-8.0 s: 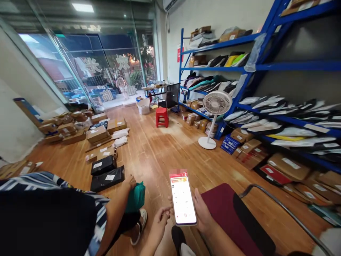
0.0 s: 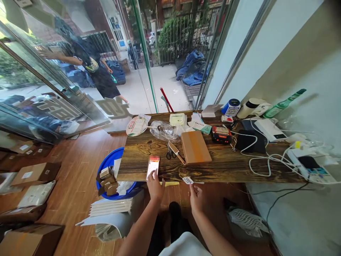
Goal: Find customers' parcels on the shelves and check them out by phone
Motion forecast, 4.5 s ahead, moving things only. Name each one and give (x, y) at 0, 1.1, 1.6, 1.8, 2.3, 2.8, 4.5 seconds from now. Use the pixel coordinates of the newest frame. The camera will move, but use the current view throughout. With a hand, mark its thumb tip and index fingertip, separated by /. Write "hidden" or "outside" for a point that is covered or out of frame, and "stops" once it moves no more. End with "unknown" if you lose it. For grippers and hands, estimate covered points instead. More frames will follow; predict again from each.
small taped cardboard box: (196, 147) (196, 147) (196, 147) (196, 147) (196, 147) (206, 153) (204, 148)
white number sticker 5009: (188, 181) (186, 179) (190, 179) (193, 179) (185, 145) (195, 152) hidden
white number sticker 5010: hidden hidden (212, 179) (215, 164) (216, 139) (227, 145) (243, 140)
left hand: (162, 179)/(156, 170) (159, 177)/(157, 165) (187, 177)/(189, 178) (190, 181)/(192, 184) (189, 148)/(182, 144) (197, 158)/(191, 151) unknown
right hand: (188, 183)/(191, 186) (173, 186)/(172, 190) (211, 177)/(213, 180) (212, 165)/(216, 166) (207, 145)/(214, 142) (217, 149)/(225, 147) (215, 156)/(235, 145)

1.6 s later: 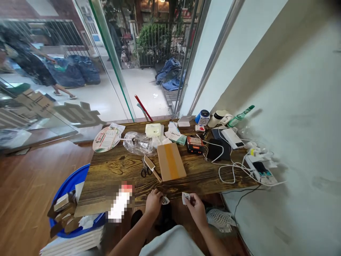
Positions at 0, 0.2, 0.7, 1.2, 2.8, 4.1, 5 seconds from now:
small taped cardboard box: (171, 162) (171, 162) (172, 161) (181, 168) (176, 168) (182, 172) (182, 172)
white number sticker 5009: (165, 201) (168, 201) (160, 161) (168, 172) hidden (161, 186) (166, 188)
white number sticker 5010: (186, 198) (189, 181) (190, 152) (200, 158) (212, 157) (190, 177) (187, 187)
left hand: (162, 197)/(165, 198) (165, 202)/(167, 205) (164, 163)/(157, 160) (171, 178)/(165, 170) unknown
right hand: (185, 197)/(187, 198) (186, 184)/(189, 182) (181, 160)/(188, 155) (190, 165)/(198, 160) (186, 180)/(204, 163) (191, 178)/(189, 180) (186, 182)/(186, 187)

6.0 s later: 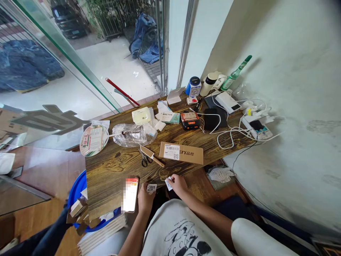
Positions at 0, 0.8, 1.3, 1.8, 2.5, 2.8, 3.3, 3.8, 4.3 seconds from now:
smartphone: (131, 194) (131, 194) (131, 194) (129, 195) (129, 201) (136, 201) (149, 201) (156, 197) (161, 202)
left hand: (153, 191)/(149, 185) (149, 187)/(150, 182) (151, 190)/(150, 183) (145, 196)/(145, 188) (123, 212)/(122, 191) (127, 217)/(132, 186) (140, 211)/(145, 185) (147, 214)/(151, 181) (151, 227)/(153, 183)
right hand: (167, 179)/(170, 184) (169, 180)/(173, 185) (169, 181)/(174, 181) (129, 190)/(131, 176) (118, 186)/(124, 184) (126, 184)/(133, 180) (148, 184)/(146, 183) (159, 188)/(155, 187) (163, 184)/(159, 182)

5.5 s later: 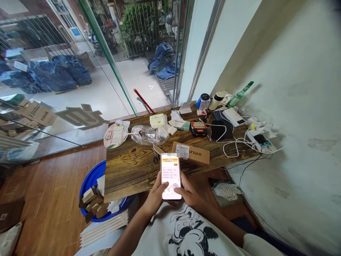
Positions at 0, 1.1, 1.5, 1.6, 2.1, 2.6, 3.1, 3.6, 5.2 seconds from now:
left hand: (168, 183)/(163, 166) (166, 193)/(164, 168) (166, 194)/(164, 168) (165, 194)/(163, 168) (163, 195)/(162, 171) stops
right hand: (174, 187)/(170, 169) (180, 177)/(174, 176) (177, 175)/(172, 176) (176, 175)/(171, 177) (174, 176)/(169, 180) (175, 177)/(169, 180) (176, 177)/(170, 180) (178, 174)/(172, 181) (185, 164)/(181, 163)

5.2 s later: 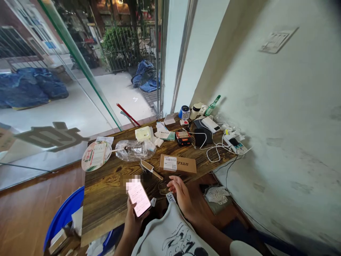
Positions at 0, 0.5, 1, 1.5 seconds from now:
smartphone: hidden (138, 197) (136, 185) (136, 185)
right hand: (174, 179)/(170, 178) (204, 170)/(201, 170) (192, 139)/(192, 135) (191, 138)/(191, 134)

